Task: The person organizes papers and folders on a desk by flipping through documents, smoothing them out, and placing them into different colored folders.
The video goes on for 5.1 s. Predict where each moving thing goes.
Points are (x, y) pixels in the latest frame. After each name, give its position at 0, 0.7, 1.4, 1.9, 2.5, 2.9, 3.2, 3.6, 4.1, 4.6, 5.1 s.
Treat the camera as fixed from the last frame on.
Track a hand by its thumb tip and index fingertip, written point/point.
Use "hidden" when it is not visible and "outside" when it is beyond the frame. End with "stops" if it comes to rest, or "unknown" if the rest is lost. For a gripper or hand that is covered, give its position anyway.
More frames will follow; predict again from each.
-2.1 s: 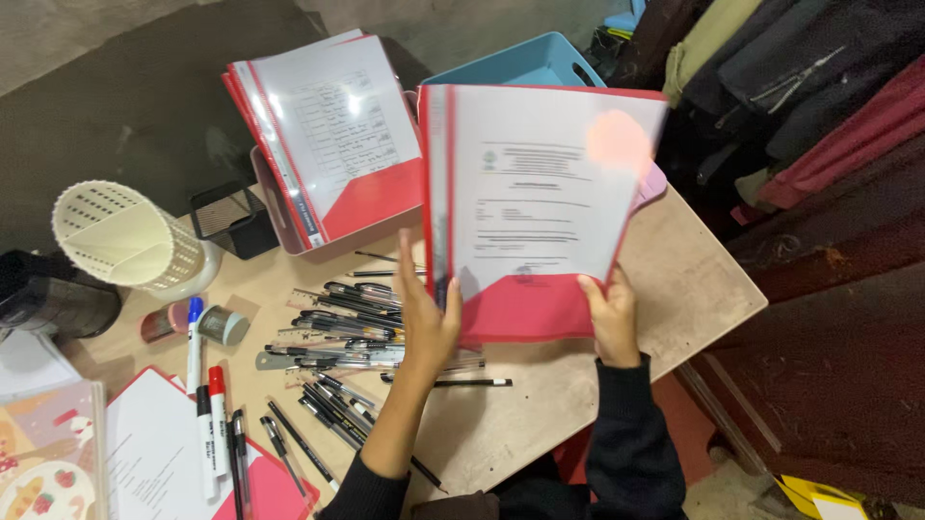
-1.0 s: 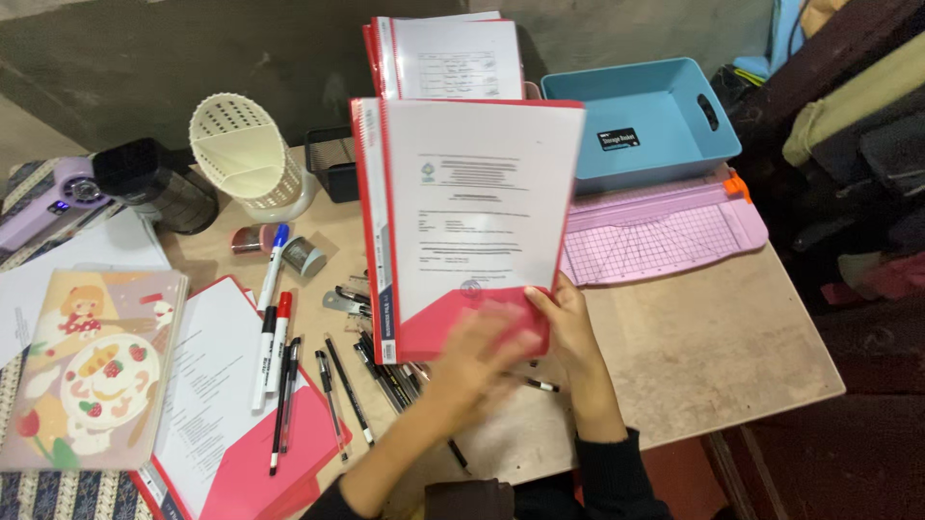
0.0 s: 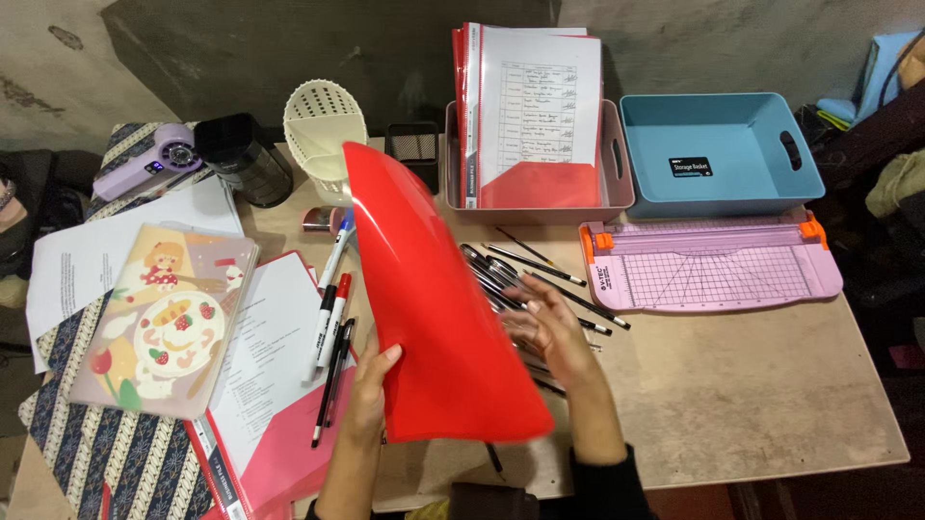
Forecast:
red folder with green-logo letter: (434, 311) (469, 307) (459, 300) (468, 302) (453, 317) (449, 327) (444, 358) (451, 351) (466, 344) (469, 328) (495, 284)
left hand: (394, 353)/(402, 312) (383, 336)/(364, 298) (509, 380)/(499, 325) (446, 342)/(422, 296) (492, 307)/(488, 255) (420, 252)/(389, 210) (459, 227)/(451, 203) (439, 233)/(429, 238) (374, 256)/(364, 262) (330, 240)/(366, 231) (396, 283)/(427, 284)
right hand: (532, 300)/(521, 276) (518, 335)/(507, 309) (508, 328)/(501, 310) (510, 328)/(505, 308) (506, 336)/(497, 311) (504, 342)/(493, 323) (502, 354)/(492, 326) (513, 352)/(500, 334) (533, 343)/(525, 330) (530, 333)/(520, 314) (542, 311)/(535, 287)

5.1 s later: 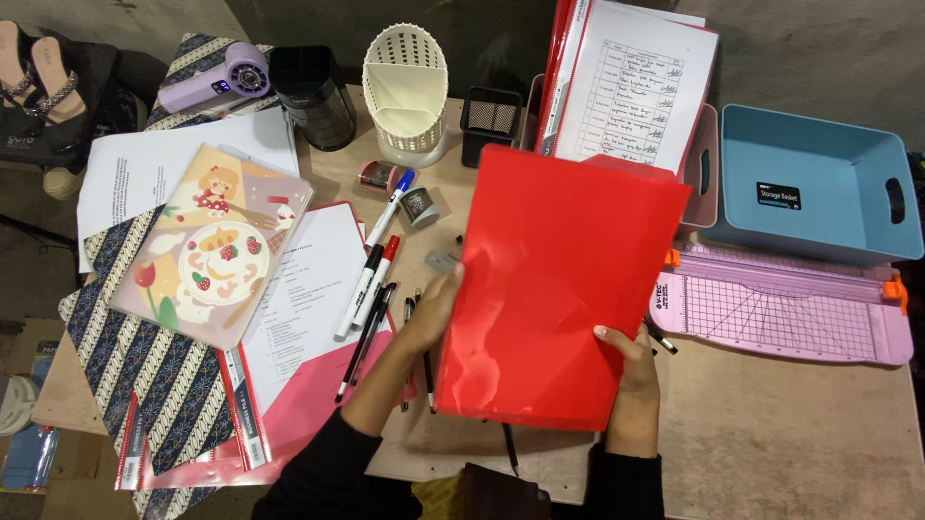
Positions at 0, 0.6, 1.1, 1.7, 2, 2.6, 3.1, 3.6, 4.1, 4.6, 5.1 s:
red folder with green-logo letter: (556, 289) (615, 255) (550, 243) (561, 299) (579, 307) (531, 317) (526, 318) (520, 316) (513, 300) (515, 292) (728, 316)
left hand: (458, 265)/(484, 271) (454, 335)/(488, 349) (501, 337)/(511, 311) (500, 394)/(541, 378) (492, 361)/(506, 319) (473, 325)/(462, 289) (468, 326)/(459, 287) (465, 324)/(456, 287) (458, 324)/(450, 289) (459, 330)/(451, 296) (601, 364)/(606, 316)
right hand: (599, 328)/(594, 301) (629, 315)/(630, 284) (592, 315)/(587, 282) (631, 328)/(625, 288) (606, 343)/(594, 303) (583, 332)/(587, 298) (467, 342)/(499, 287) (553, 322)/(602, 283) (455, 379)/(481, 318) (594, 334)/(624, 302) (705, 401)/(754, 390)

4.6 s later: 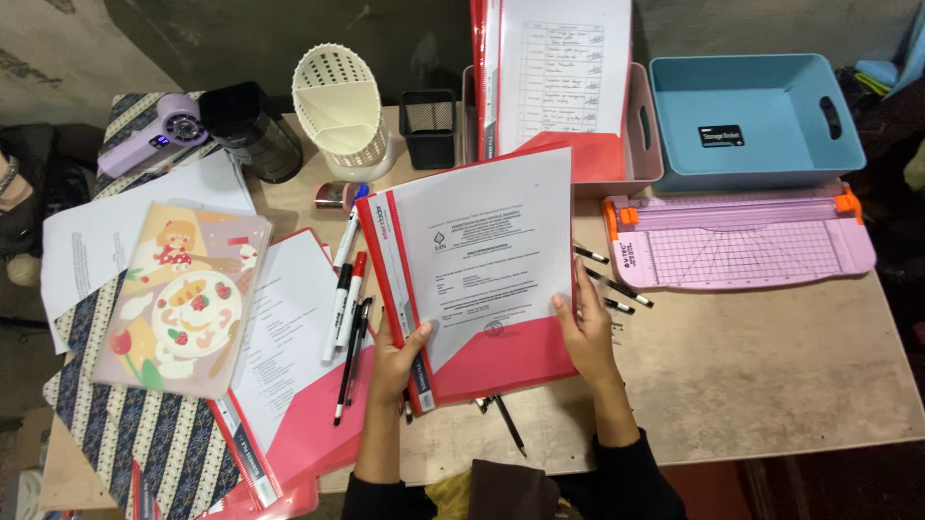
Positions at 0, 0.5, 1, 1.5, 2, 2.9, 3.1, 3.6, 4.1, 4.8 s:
red folder with green-logo letter: (474, 277) (676, 252) (838, 312) (834, 321) (830, 326) (543, 292) (520, 290) (550, 301) (554, 296) (604, 23)
left hand: (428, 328)/(414, 297) (564, 325)/(558, 279) (678, 332)/(693, 290) (660, 329)/(679, 290) (671, 328)/(686, 292) (474, 332)/(463, 306) (465, 329)/(453, 303) (475, 343)/(473, 317) (469, 336)/(465, 308) (494, 116)/(477, 75)
right hand: (557, 299)/(579, 261) (669, 336)/(709, 314) (761, 369)/(786, 363) (759, 377)/(778, 365) (748, 369)/(779, 360) (598, 341)/(625, 306) (548, 333)/(594, 296) (504, 350)/(517, 297) (585, 323)/(638, 288) (635, 155)/(664, 108)

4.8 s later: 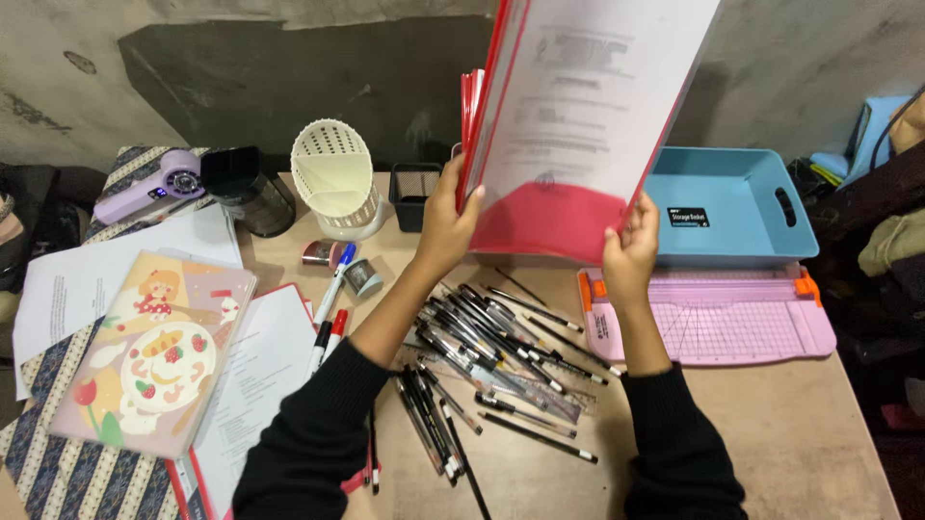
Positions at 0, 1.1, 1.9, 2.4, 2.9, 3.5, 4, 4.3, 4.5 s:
red folder with green-logo letter: (578, 116) (541, 149) (532, 145) (517, 153) (429, 189) stops
red folder with printed form: (249, 390) (249, 390) (249, 390) (249, 390) (249, 390) (270, 409) (265, 416) (272, 411) (272, 410)
cartoon-cover notebook: (155, 354) (155, 354) (155, 354) (155, 354) (155, 354) (139, 352) (118, 360) stops
black-capped white marker: (318, 350) (318, 350) (318, 350) (318, 350) (318, 350) (308, 347) (270, 359) stops
red-capped white marker: (335, 334) (335, 334) (335, 334) (335, 334) (335, 334) (324, 333) (296, 348) stops
black pen with white tip: (318, 421) (318, 421) (318, 421) (318, 421) (318, 421) (345, 450) (350, 452) (343, 402) (343, 402)
black gel pen with clear barrel: (330, 408) (330, 408) (330, 408) (330, 408) (330, 408) (368, 454) (372, 454) (360, 404) (360, 404)
left hand: (478, 187)/(465, 151) (491, 210)/(474, 169) (487, 204)/(475, 163) (378, 313)/(361, 279) (241, 434)/(201, 420) (248, 436)/(162, 430) (217, 448)/(156, 443) (231, 438)/(197, 442) (227, 441)/(186, 437)
right hand: (610, 228)/(635, 188) (590, 209)/(614, 181) (583, 198)/(605, 172) (591, 199)/(585, 183) (312, 387)/(292, 365) (308, 424)/(300, 407) (313, 431)/(302, 402) outside/(275, 468) (296, 516)/(281, 479)

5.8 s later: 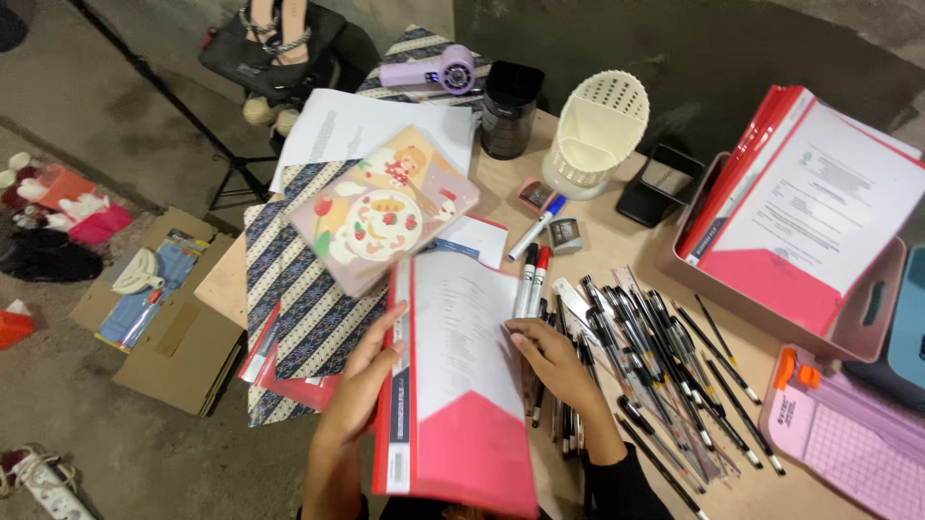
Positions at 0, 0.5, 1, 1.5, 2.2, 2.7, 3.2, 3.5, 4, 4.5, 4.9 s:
red folder with printed form: (455, 378) (435, 306) (532, 306) (530, 312) (532, 319) (537, 319) (538, 327) (535, 322) (540, 332) (534, 322) (545, 340)
left hand: (401, 346)/(409, 306) (357, 378)/(339, 310) (478, 348)/(484, 325) (481, 345)/(485, 319) (477, 347)/(482, 324) (485, 347)/(490, 323) (482, 350)/(492, 330) (483, 348)/(488, 322) (486, 356)/(494, 336) (481, 353)/(487, 323) (487, 358)/(493, 335)
right hand: (517, 337)/(509, 326) (505, 343)/(497, 313) (503, 353)/(540, 299) (534, 330)/(562, 284) (491, 302)/(515, 248) (453, 293)/(483, 226) (575, 241)/(630, 194) (458, 277)/(497, 209) (588, 252)/(641, 209) (448, 308)/(483, 245) (561, 289)/(595, 239)

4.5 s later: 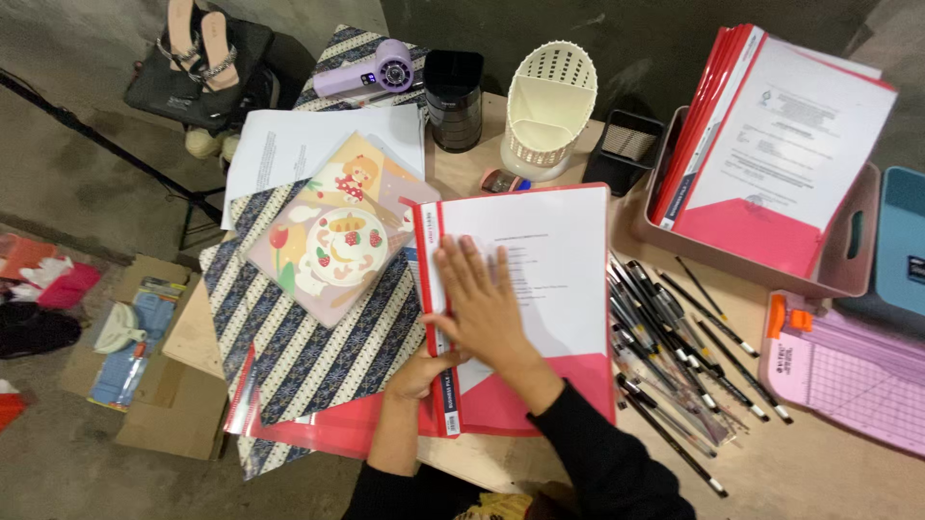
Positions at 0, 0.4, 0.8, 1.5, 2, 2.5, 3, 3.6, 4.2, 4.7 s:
red folder with printed form: (516, 312) (531, 328) (521, 321) (527, 322) (591, 304) (568, 291) (563, 291) (559, 284) (553, 279) (547, 283)
left hand: (465, 355)/(468, 321) (472, 359)/(476, 333) (470, 362)/(474, 334) (476, 356)/(479, 330) (536, 348)/(541, 329) (517, 337)/(525, 319) (522, 338)/(529, 326) (515, 335)/(522, 317) (514, 331)/(510, 298) (512, 331)/(512, 307)
right hand: (419, 319)/(442, 248) (532, 277)/(558, 220) (451, 348)/(473, 277) (538, 309)/(580, 255) (595, 329)/(627, 279) (493, 385)/(520, 320) (624, 325)/(664, 281) (567, 342)/(601, 290) (502, 383)/(528, 322) (572, 349)/(607, 300)

